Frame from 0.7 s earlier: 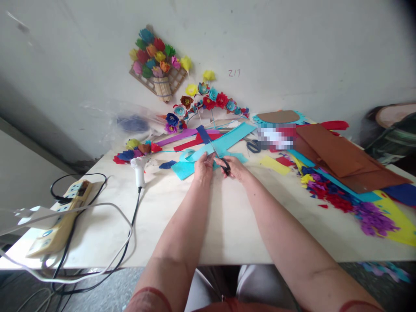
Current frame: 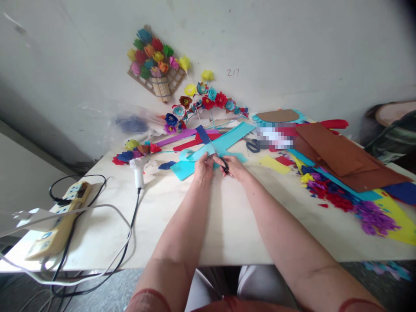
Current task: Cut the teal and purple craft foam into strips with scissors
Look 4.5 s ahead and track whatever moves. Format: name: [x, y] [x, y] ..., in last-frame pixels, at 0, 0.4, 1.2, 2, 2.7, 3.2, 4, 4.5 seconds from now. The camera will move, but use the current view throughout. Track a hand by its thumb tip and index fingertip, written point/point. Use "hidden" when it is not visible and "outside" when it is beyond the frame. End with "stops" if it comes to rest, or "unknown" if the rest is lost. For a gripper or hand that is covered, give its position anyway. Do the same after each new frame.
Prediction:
right hand: [213, 159]/[220, 166] [212, 160]/[220, 165] [214, 159]/[222, 164] [220, 151]/[220, 162] [216, 156]/[218, 165] [211, 161]/[219, 168] stops

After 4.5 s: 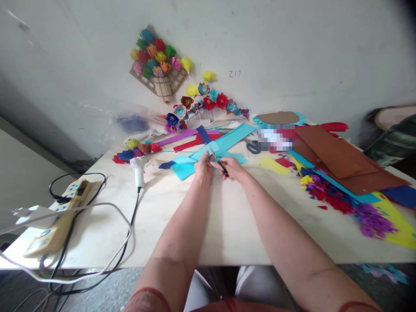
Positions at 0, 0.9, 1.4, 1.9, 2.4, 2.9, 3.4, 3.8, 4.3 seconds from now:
right hand: [210, 163]/[220, 169] [212, 162]/[221, 168] [211, 162]/[218, 166] [213, 159]/[220, 167] [214, 157]/[218, 166] [214, 158]/[219, 166] [214, 158]/[220, 165] [214, 158]/[219, 163] [216, 156]/[220, 157]

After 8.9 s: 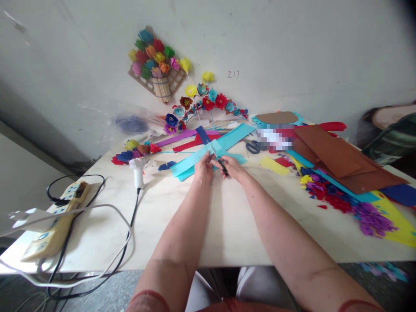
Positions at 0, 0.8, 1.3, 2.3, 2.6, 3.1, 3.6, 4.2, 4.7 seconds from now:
right hand: [211, 163]/[218, 165] [211, 163]/[217, 161] [215, 159]/[221, 161] [217, 157]/[224, 163] [217, 159]/[223, 163] [215, 159]/[223, 163] [218, 157]/[224, 163] stops

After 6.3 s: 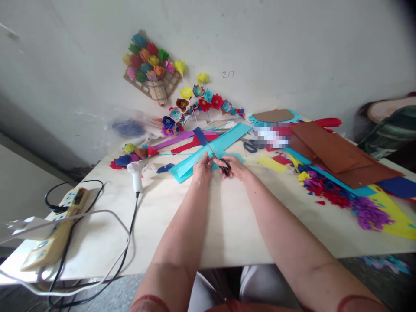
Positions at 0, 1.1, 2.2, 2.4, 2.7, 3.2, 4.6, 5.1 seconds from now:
right hand: [213, 161]/[220, 166] [212, 163]/[221, 167] [211, 165]/[220, 165] [212, 163]/[221, 165] [215, 161]/[223, 166] [215, 158]/[223, 165] [216, 160]/[224, 163] [219, 154]/[221, 162]

